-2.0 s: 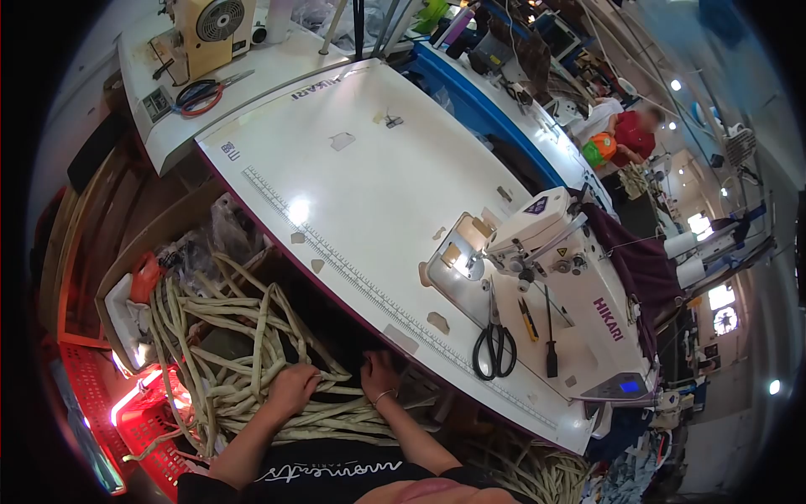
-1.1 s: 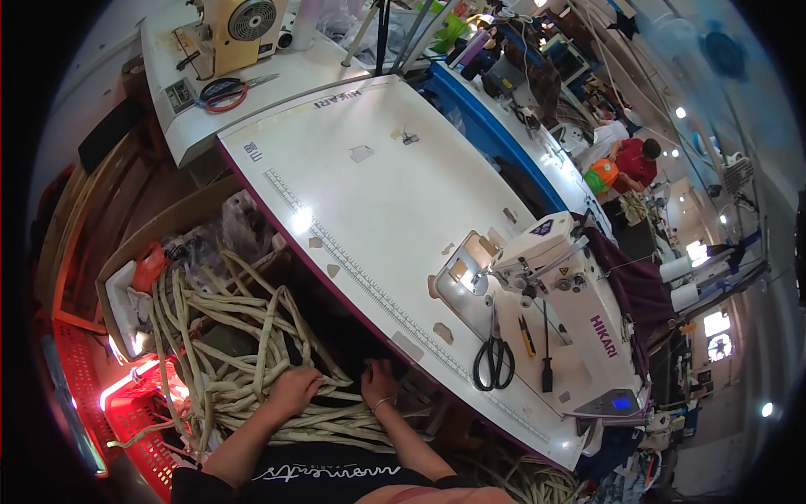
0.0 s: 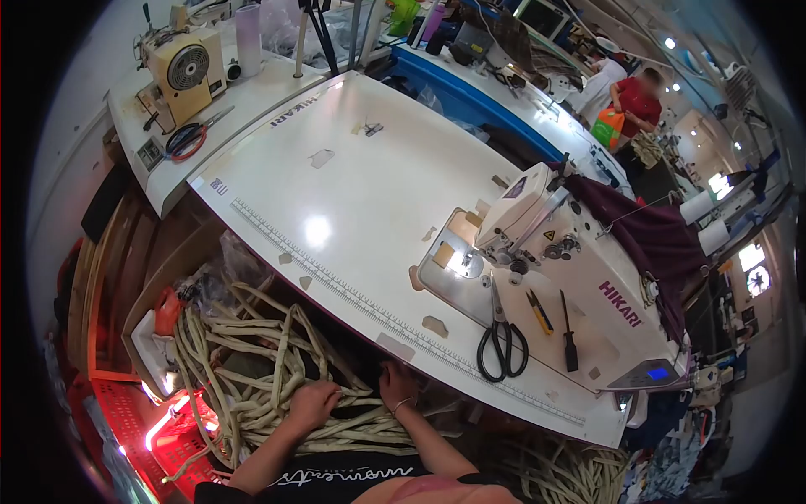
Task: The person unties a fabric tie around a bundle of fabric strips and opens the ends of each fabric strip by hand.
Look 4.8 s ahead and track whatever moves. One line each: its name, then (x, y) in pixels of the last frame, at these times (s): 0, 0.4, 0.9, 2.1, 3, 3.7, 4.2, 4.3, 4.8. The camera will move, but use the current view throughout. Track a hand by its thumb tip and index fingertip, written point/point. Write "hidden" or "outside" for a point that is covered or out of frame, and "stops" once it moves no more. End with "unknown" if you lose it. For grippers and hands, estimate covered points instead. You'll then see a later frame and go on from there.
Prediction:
pale green fabric strip: (353, 393) (351, 391) (348, 391) (332, 393) (325, 381) (321, 392) (324, 391) stops
left hand: (339, 397)/(336, 393) (337, 395)/(335, 392) (335, 397)/(334, 392) (332, 399)/(330, 392) (320, 386)/(319, 380) (313, 394)/(314, 387) (313, 396)/(314, 389) (315, 395)/(313, 390) (323, 400)/(322, 396)
right hand: (383, 374)/(383, 365) (384, 373)/(384, 364) (383, 373)/(384, 364) (341, 394)/(342, 391) (348, 392)/(339, 381) (343, 399)/(336, 389) (351, 403)/(336, 392) (351, 403)/(335, 392) (346, 407)/(340, 398)

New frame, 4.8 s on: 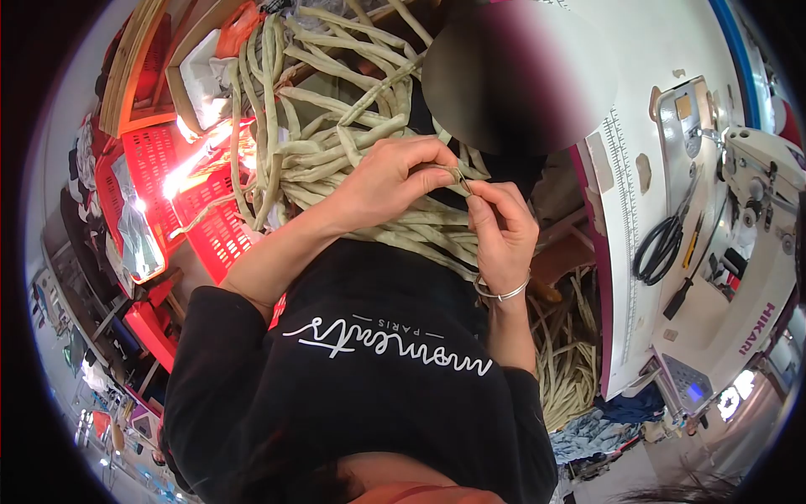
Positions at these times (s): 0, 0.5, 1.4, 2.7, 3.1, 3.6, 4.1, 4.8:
pale green fabric strip: hidden hidden hidden (517, 201) (492, 216) (469, 186) (446, 206) (415, 195)
small metal awl with wooden handle: (466, 186) (469, 185) (459, 192) hidden (567, 209) hidden hidden hidden
left hand: (447, 178)/(445, 169) (439, 174)/(445, 165) (442, 188)/(437, 183) (497, 206)/(501, 198) (442, 223)/(456, 208) (487, 149)/(502, 153) (475, 195)/(474, 175) (460, 188)/(466, 175)
right hand: (471, 201)/(470, 184) (478, 198)/(476, 182) (464, 205)/(462, 190) (527, 211)/(517, 195) (550, 195)/(538, 178) (486, 175)/(475, 169) (496, 177)/(497, 167) (474, 185)/(478, 173)

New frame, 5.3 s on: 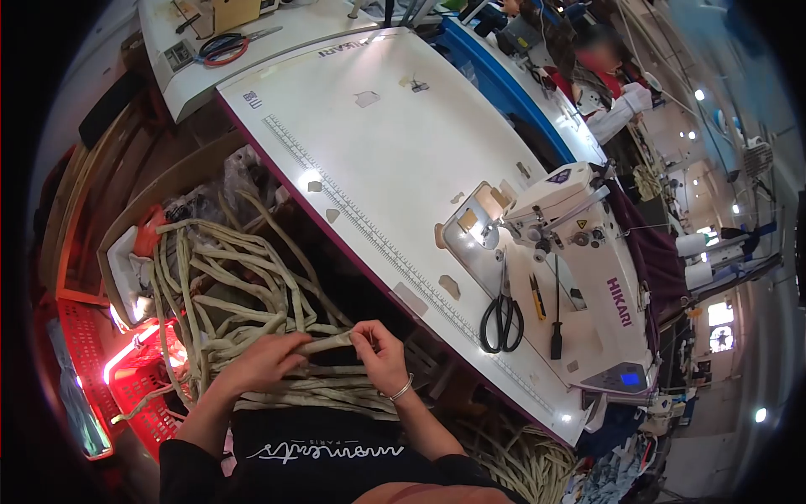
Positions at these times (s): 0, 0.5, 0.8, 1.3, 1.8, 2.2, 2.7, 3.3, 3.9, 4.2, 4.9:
pale green fabric strip: (320, 345) (318, 346) (323, 344) (325, 341) (325, 344) (200, 298) hidden hidden hidden hidden hidden
pale green fabric strip: hidden hidden hidden hidden hidden (337, 363) (373, 365) (316, 351) (323, 340) (332, 348) (322, 342)
small metal awl with wooden handle: hidden hidden hidden hidden hidden hidden hidden (317, 405) hidden hidden (347, 345)
left hand: (305, 363)/(309, 339) (323, 350)/(324, 341) (328, 349)/(327, 341) (329, 348)/(326, 343) (326, 348)/(325, 345) (131, 211)/(123, 192) (364, 366)/(366, 357) (332, 308)/(342, 308) (334, 344)/(337, 330) (343, 350)/(345, 334) (334, 343)/(336, 338)
right hand: (353, 336)/(352, 334) (336, 344)/(336, 341) (338, 344)/(340, 344) (338, 345)/(340, 344) (339, 349)/(338, 348) (397, 365)/(396, 361) (393, 367)/(390, 363) (315, 401)/(310, 392) (353, 348)/(356, 343) (352, 351)/(354, 348) (356, 355)/(349, 340)

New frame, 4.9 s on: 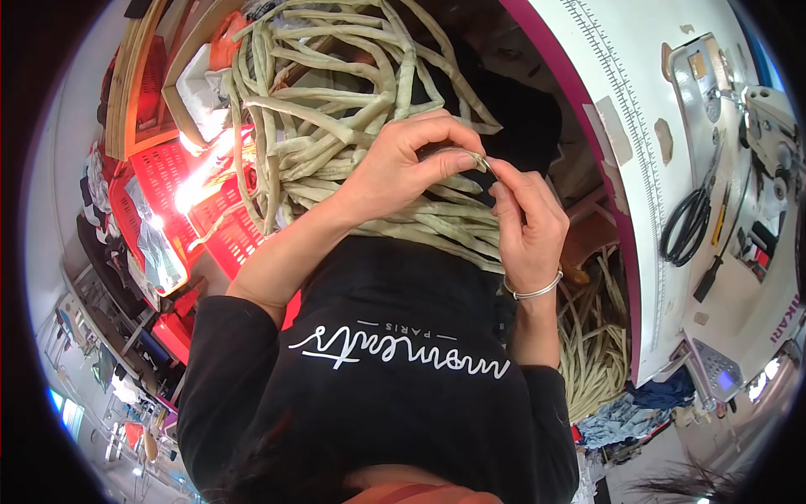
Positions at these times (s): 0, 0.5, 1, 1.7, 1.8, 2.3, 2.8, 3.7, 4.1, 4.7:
pale green fabric strip: hidden hidden hidden hidden hidden hidden (478, 202) (542, 160) (497, 214) (492, 209)
small metal awl with wooden handle: (489, 170) (485, 168) (483, 184) (565, 436) (562, 441) (553, 433) hidden hidden (539, 189) (536, 190)
left hand: (468, 162)/(473, 154) (465, 164)/(470, 154) (462, 170)/(462, 165) (311, 75)/(291, 32) (330, 80)/(315, 32) (428, 143)/(440, 102) (473, 185)/(471, 177) (507, 234)/(516, 225) (558, 339)/(574, 332) (586, 363)/(603, 360)
right hand: (498, 188)/(494, 163) (501, 193)/(491, 164) (488, 196)/(481, 175) unknown

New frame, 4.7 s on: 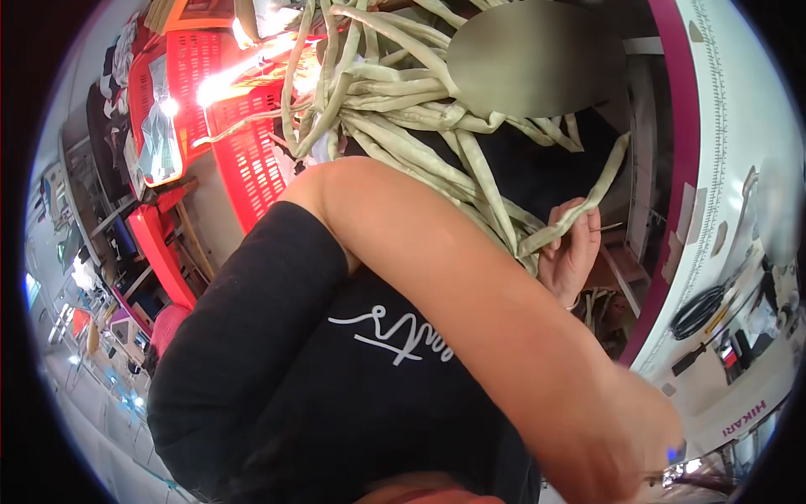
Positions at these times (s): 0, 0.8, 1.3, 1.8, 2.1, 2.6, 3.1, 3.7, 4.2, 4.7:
pale green fabric strip: (560, 227) (532, 172) hidden hidden hidden hidden hidden hidden hidden hidden
pale green fabric strip: hidden hidden (493, 200) (499, 224) (469, 201) (455, 178) (444, 222) (445, 224) (456, 220) (446, 213)
small metal awl with wooden handle: (607, 228) hidden hidden (520, 268) (492, 257) hidden hidden (581, 210) (569, 206) hidden
left hand: (614, 400)/(629, 402) (585, 146)/(588, 157) unknown
right hand: (580, 207)/(573, 199) (545, 206)/(547, 197) (567, 253)/(573, 241) (533, 240)/(541, 225) (511, 222)/(515, 205) (585, 223)/(593, 203) (584, 227)/(596, 211) (577, 233)/(593, 209) (571, 238)/(582, 211) (575, 232)/(577, 210)

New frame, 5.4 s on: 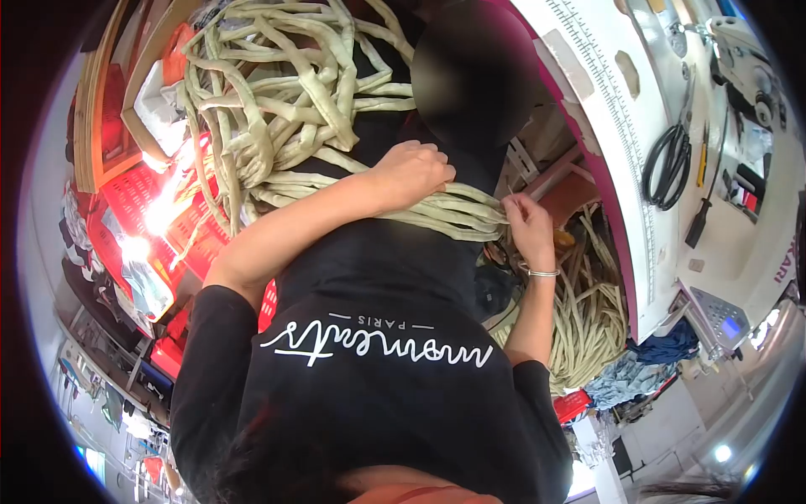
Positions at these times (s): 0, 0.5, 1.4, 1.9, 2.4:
pale green fabric strip: (460, 190) (463, 159) (433, 137) (424, 145) (431, 143)
left hand: (445, 184)/(450, 172) (439, 129)/(445, 130) (440, 150)/(447, 130) (437, 137)/(444, 130) (435, 139)/(437, 132)
right hand: (507, 201)/(505, 200) (454, 183)/(445, 172) (457, 150)/(461, 146) (462, 159)/(458, 136) (462, 162)/(454, 138)

